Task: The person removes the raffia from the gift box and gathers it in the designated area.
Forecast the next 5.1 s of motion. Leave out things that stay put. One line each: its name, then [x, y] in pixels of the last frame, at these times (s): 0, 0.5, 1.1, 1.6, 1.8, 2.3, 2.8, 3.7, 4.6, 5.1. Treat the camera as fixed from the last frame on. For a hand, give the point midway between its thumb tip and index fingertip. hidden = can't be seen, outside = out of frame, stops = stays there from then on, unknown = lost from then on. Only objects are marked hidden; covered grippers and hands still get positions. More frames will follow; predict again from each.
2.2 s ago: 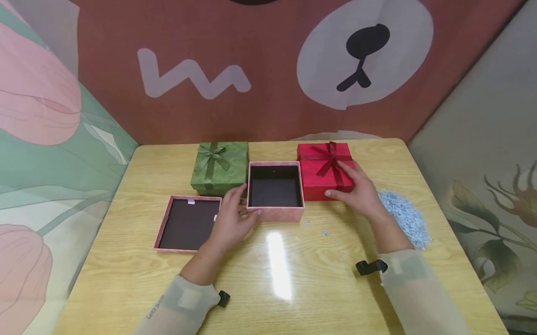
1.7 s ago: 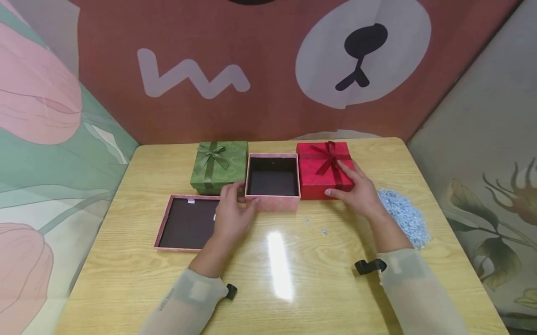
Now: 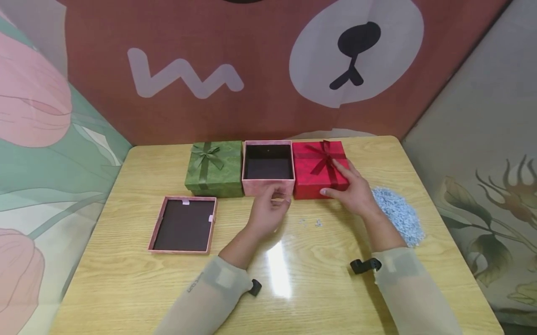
red lid with ribbon bow: [321, 165] [321, 165] [321, 170] [324, 185] [324, 191] [326, 203] [324, 212] [296, 220] [271, 219] [271, 218]
red gift box base: [315, 195] [316, 195] [317, 201] [317, 217] [317, 223] [319, 236] [318, 247] [291, 254] [266, 252] [262, 250]
left hand: [290, 195] [302, 194] [302, 200] [304, 217] [304, 222] [304, 236] [301, 246] [269, 248] [242, 244] [246, 231]

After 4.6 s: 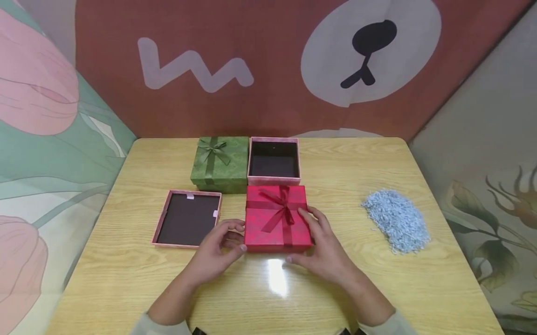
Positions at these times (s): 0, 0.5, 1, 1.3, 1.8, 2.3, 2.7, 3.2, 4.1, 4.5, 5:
red lid with ribbon bow: [278, 217] [278, 217] [278, 216] [278, 215] [278, 212] [277, 208] [272, 207] [264, 205] [239, 204] [226, 189] [217, 180]
left hand: [248, 241] [251, 229] [254, 226] [255, 225] [254, 222] [252, 220] [247, 220] [238, 218] [209, 220] [203, 216] [192, 216]
right hand: [294, 233] [303, 227] [300, 225] [301, 224] [303, 222] [302, 218] [300, 218] [297, 211] [282, 200] [273, 200] [257, 201]

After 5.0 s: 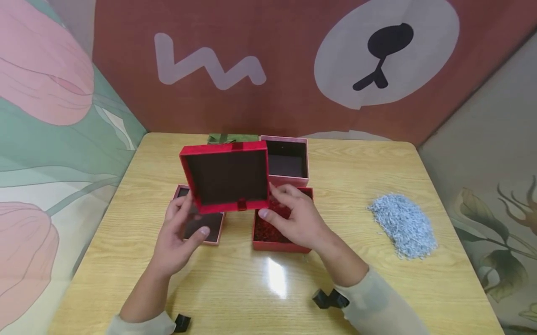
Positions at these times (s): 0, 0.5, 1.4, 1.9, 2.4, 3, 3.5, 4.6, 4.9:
red lid with ribbon bow: [227, 177] [214, 183] [183, 196] [164, 200] [152, 203] [144, 201] [140, 203] [144, 209] [143, 208]
left hand: [201, 212] [186, 211] [151, 212] [125, 214] [112, 216] [106, 216] [101, 214] [106, 215] [106, 214]
right hand: [266, 199] [249, 211] [213, 229] [191, 234] [176, 236] [164, 231] [157, 233] [179, 229] [188, 228]

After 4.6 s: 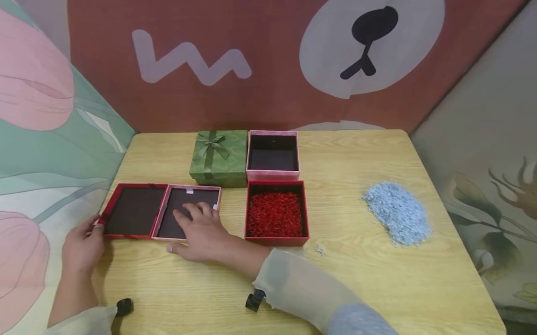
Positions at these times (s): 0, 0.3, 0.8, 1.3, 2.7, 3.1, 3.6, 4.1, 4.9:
red shredded raffia: [274, 214] [274, 214] [274, 214] [274, 214] [274, 214] [274, 214] [248, 214] [248, 215] [249, 224]
left hand: [97, 219] [97, 218] [106, 208] [141, 197] [253, 216] stops
right hand: [171, 229] [179, 228] [188, 226] [217, 211] [266, 208] [264, 211] [260, 215] [260, 224] [263, 234]

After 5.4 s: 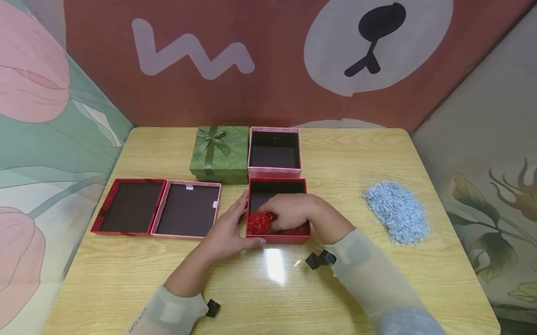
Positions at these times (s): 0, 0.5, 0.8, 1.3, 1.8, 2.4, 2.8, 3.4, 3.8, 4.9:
red shredded raffia: [264, 222] [273, 219] [278, 217] [291, 210] [309, 202] [330, 190] [338, 180] [340, 165] stops
right hand: [265, 226] [269, 215] [270, 212] [281, 204] [299, 197] [322, 184] [331, 170] [338, 154] [340, 149] [341, 150]

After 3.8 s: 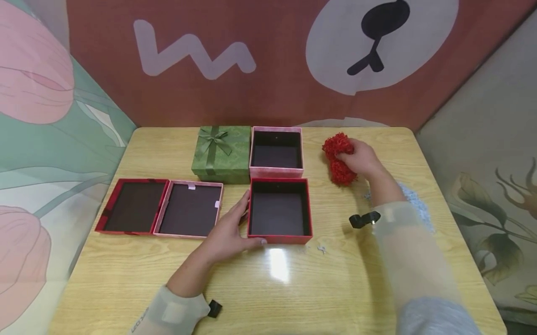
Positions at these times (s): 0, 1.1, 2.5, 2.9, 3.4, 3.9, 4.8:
red gift box base: [279, 211] [279, 211] [279, 211] [279, 210] [284, 211] [303, 211] [339, 209]
left hand: [261, 215] [260, 216] [261, 215] [261, 215] [265, 215] [283, 215] [319, 210]
right hand: [342, 148] [344, 150] [322, 175] [306, 208] [309, 217] [327, 217] [361, 217]

